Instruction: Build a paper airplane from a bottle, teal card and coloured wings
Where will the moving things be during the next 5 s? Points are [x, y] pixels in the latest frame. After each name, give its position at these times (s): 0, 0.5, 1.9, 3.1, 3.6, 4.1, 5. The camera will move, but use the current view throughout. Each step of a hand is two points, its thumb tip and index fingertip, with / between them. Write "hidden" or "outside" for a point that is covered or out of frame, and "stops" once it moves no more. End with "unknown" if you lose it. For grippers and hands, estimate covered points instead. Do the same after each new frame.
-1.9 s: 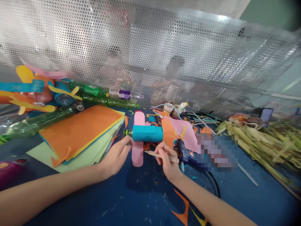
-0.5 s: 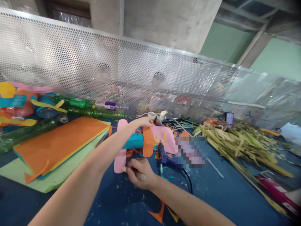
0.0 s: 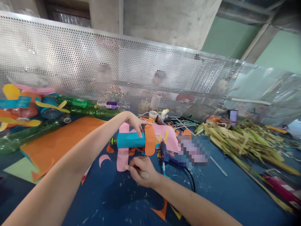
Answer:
teal bottle airplane with pink and orange wings: [133, 140] [130, 141] [125, 128] [126, 126] [129, 135] [125, 138] [126, 141]
beige pen: [138, 172] [139, 172] [134, 180] [134, 177] [147, 156] [147, 153] [144, 155]
left hand: [140, 138]/[152, 128] [140, 135]/[150, 124] [122, 128]/[107, 114] [126, 133]/[133, 122] [127, 141]/[133, 131] [128, 157]/[136, 151] [130, 174]/[134, 159]
right hand: [131, 168]/[133, 172] [131, 167]/[132, 172] [127, 178]/[128, 180] [128, 175]/[127, 178] [144, 151]/[143, 154] [143, 146]/[144, 153] [140, 151]/[142, 154]

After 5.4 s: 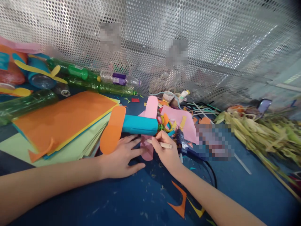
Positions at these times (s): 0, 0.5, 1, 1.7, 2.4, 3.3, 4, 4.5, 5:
right hand: [153, 137]/[158, 144] [158, 138]/[161, 144] [156, 142]/[161, 148] [154, 139]/[159, 144] [158, 139]/[163, 145] [155, 139]/[159, 145] [159, 135]/[163, 143] [156, 136]/[161, 143] [159, 135]/[163, 142]

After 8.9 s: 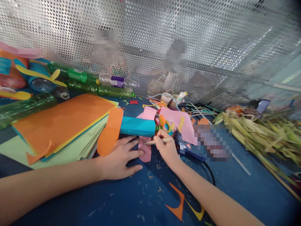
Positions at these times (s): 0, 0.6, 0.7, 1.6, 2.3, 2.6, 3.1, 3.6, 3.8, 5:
right hand: [155, 136]/[160, 143] [155, 136]/[160, 142] [155, 135]/[160, 142] [161, 128]/[159, 140] [157, 132]/[162, 139] [155, 134]/[161, 140] stops

